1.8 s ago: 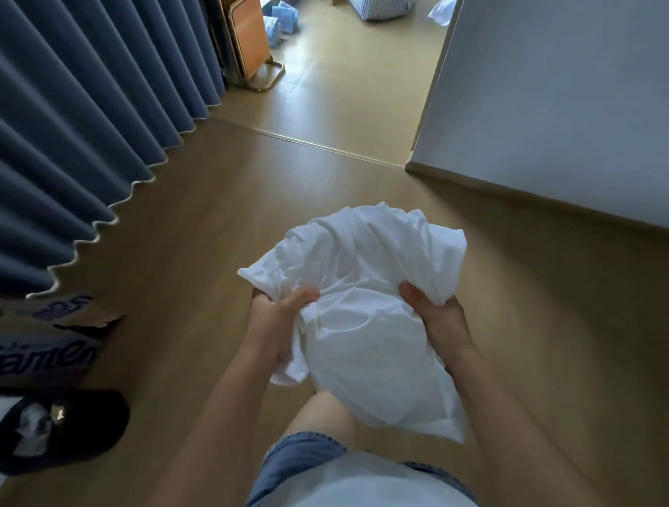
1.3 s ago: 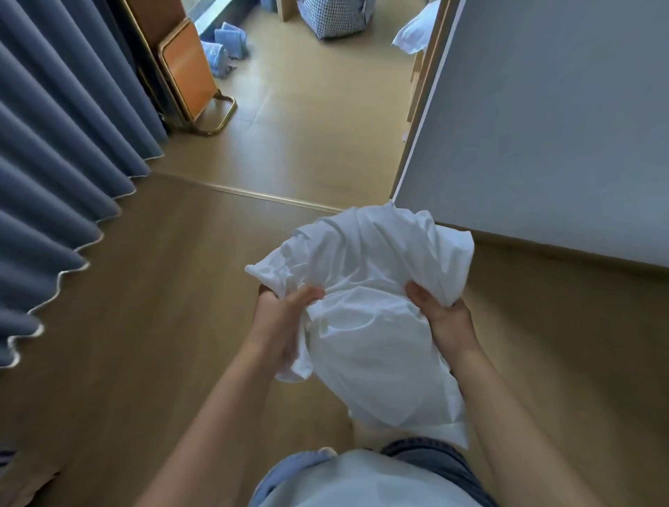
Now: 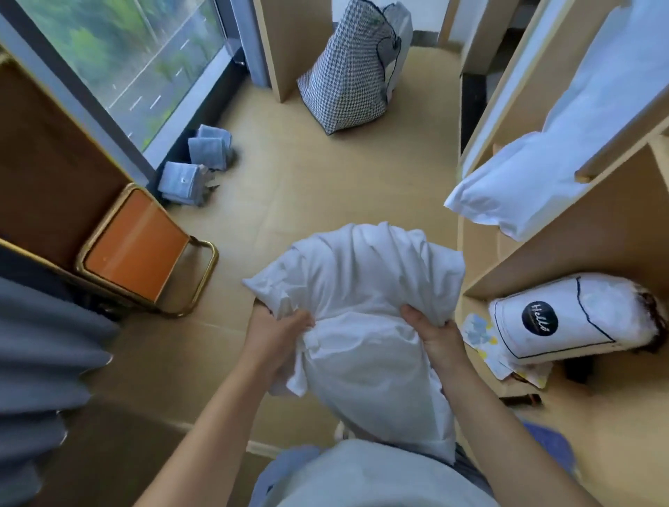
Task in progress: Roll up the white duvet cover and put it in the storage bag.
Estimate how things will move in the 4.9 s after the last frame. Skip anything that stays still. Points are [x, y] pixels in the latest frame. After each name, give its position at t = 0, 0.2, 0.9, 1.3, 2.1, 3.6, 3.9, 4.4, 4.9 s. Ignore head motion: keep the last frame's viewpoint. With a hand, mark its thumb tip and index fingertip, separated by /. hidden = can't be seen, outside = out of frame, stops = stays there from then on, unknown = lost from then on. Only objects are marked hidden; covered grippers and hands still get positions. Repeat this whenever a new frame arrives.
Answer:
white bed linen bundle: [364, 326] [359, 227] [394, 35] outside outside [374, 17] [346, 29] [352, 51] [354, 61]
houndstooth storage bag: [355, 73] [355, 73] [355, 73] [355, 73] [355, 73] [359, 83] [360, 79] [369, 82] [369, 89]
left hand: [312, 320]/[305, 299] [315, 207]/[303, 190] [370, 7]/[369, 6] outside outside [338, 30]/[336, 28] [325, 23]/[327, 24] [326, 34]/[328, 38] [339, 52]/[328, 47]
right hand: [400, 309]/[410, 304] [391, 212]/[388, 219] [413, 16]/[415, 41] outside outside [377, 12]/[384, 8] [356, 30]/[356, 24] [349, 43]/[339, 49] [348, 54]/[341, 55]

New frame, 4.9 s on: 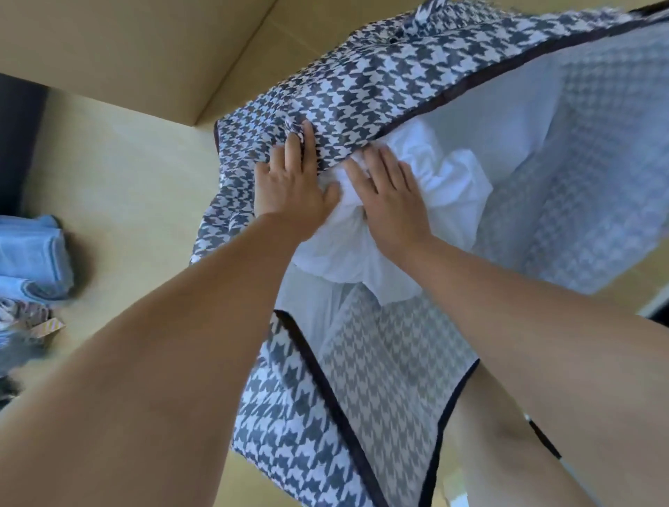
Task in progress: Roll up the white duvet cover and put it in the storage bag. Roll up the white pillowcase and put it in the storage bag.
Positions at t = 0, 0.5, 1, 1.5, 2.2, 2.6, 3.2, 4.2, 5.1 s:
houndstooth storage bag: [418, 251] [431, 229] [350, 194] [350, 194] hidden hidden hidden hidden hidden
left hand: [335, 178]/[301, 120] [299, 193]/[272, 145] outside outside outside outside outside outside outside
right hand: [374, 190]/[355, 165] [368, 232]/[359, 180] unknown

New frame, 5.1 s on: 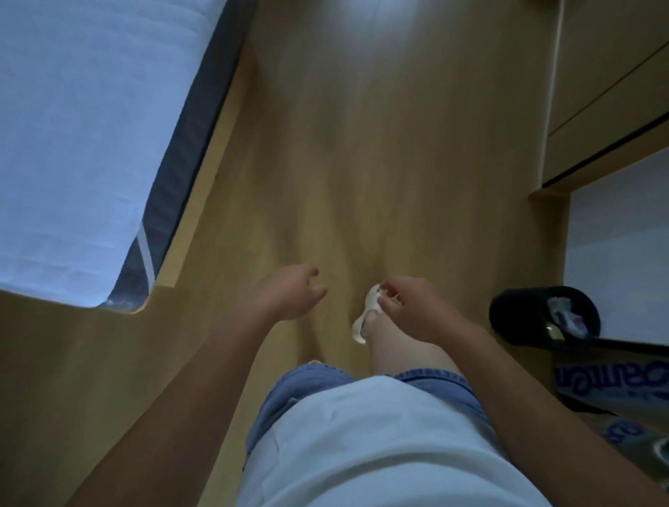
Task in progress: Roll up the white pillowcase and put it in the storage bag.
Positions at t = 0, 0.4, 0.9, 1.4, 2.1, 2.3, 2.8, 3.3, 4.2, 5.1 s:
left hand: [326, 285]/[315, 270] [354, 80]/[339, 86] outside outside outside outside outside outside outside outside
right hand: [379, 295]/[382, 294] [411, 60]/[410, 66] outside outside outside outside outside outside outside outside

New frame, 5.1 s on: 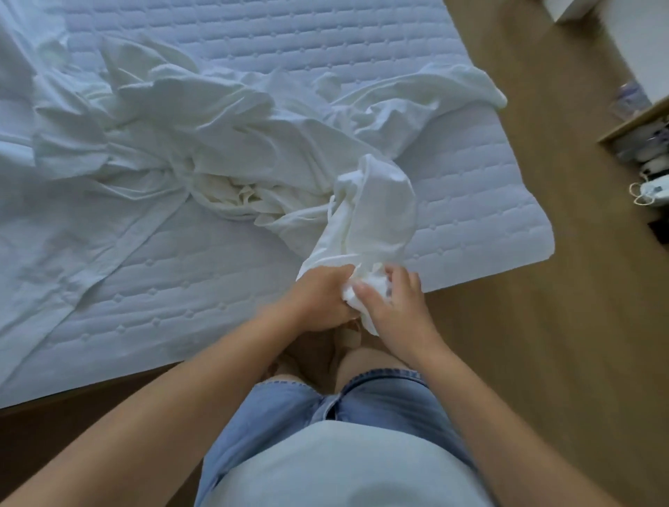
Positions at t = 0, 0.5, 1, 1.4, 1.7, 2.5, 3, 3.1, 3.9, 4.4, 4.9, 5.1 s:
white duvet cover with ties: [308, 167] [307, 179] [303, 185] [302, 189] [293, 185] [267, 182] [243, 181] [245, 176] [261, 199] [269, 186] [260, 171] [255, 163]
left hand: [366, 301]/[365, 288] [322, 373]/[331, 279] [332, 323]/[335, 302] [347, 308]/[352, 267] [328, 301]/[327, 288] [286, 281]/[293, 251] [257, 290]/[246, 217] [257, 273]/[251, 216] [258, 257]/[244, 215] [240, 229]/[240, 176] [244, 219]/[225, 159] [236, 198]/[230, 173]
right hand: [355, 281]/[376, 267] [331, 284]/[319, 285] [345, 346]/[334, 277] [358, 286]/[351, 282] [357, 333]/[342, 264] [322, 313]/[288, 243] [253, 244]/[254, 237] [249, 242]/[259, 241] [257, 260]/[257, 224] [252, 269]/[244, 209] [227, 187]/[239, 151] [226, 208]/[227, 150]

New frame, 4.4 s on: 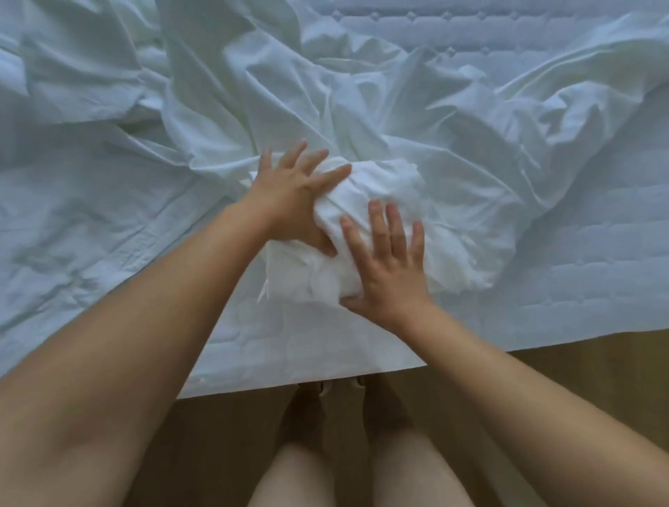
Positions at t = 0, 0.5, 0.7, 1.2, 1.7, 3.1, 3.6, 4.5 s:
white duvet cover with ties: [371, 172] [350, 134] [350, 122] [349, 140] [335, 199] [365, 197] [558, 184] [552, 189]
left hand: [334, 246]/[343, 159] [333, 222]/[317, 124] [329, 192]/[320, 146] [326, 181]/[313, 174] [268, 195]/[178, 184] [314, 185]/[292, 167] [577, 198]/[573, 121] [567, 145]/[488, 113]
right hand: [341, 304]/[347, 217] [319, 172]/[339, 113] [322, 214]/[330, 113] [360, 186]/[354, 164] [339, 210]/[328, 154] [357, 236]/[363, 162] [482, 240]/[506, 188] [578, 179]/[568, 188]

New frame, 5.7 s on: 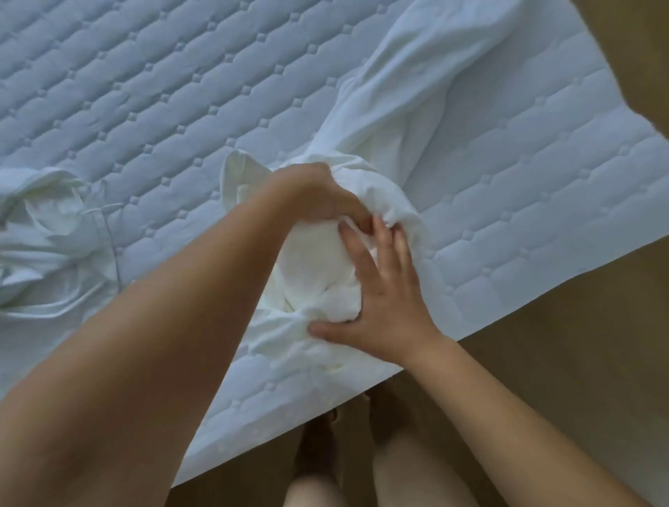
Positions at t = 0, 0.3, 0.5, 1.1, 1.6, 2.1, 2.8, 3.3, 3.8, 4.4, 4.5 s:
white duvet cover with ties: [334, 240] [345, 209] [368, 186] [336, 313] [331, 273] [314, 223] [288, 163] [292, 117] [281, 106] [315, 101] [315, 103]
left hand: [375, 218]/[337, 179] [327, 327]/[310, 188] [360, 264]/[336, 153] [328, 321]/[290, 299] [338, 216]/[304, 212] [355, 255]/[283, 168] [287, 132]/[256, 107] [333, 68]/[305, 54] [258, 101]/[187, 115] [278, 70]/[281, 88] [275, 71]/[281, 100]
right hand: [305, 329]/[346, 222] [351, 219]/[380, 140] [377, 153]/[369, 132] [338, 243]/[335, 256] [316, 326]/[325, 233] [311, 211]/[323, 152] [278, 148]/[297, 100] [290, 100]/[345, 58] [311, 57]/[362, 51] [335, 47]/[391, 59] [338, 51]/[395, 69]

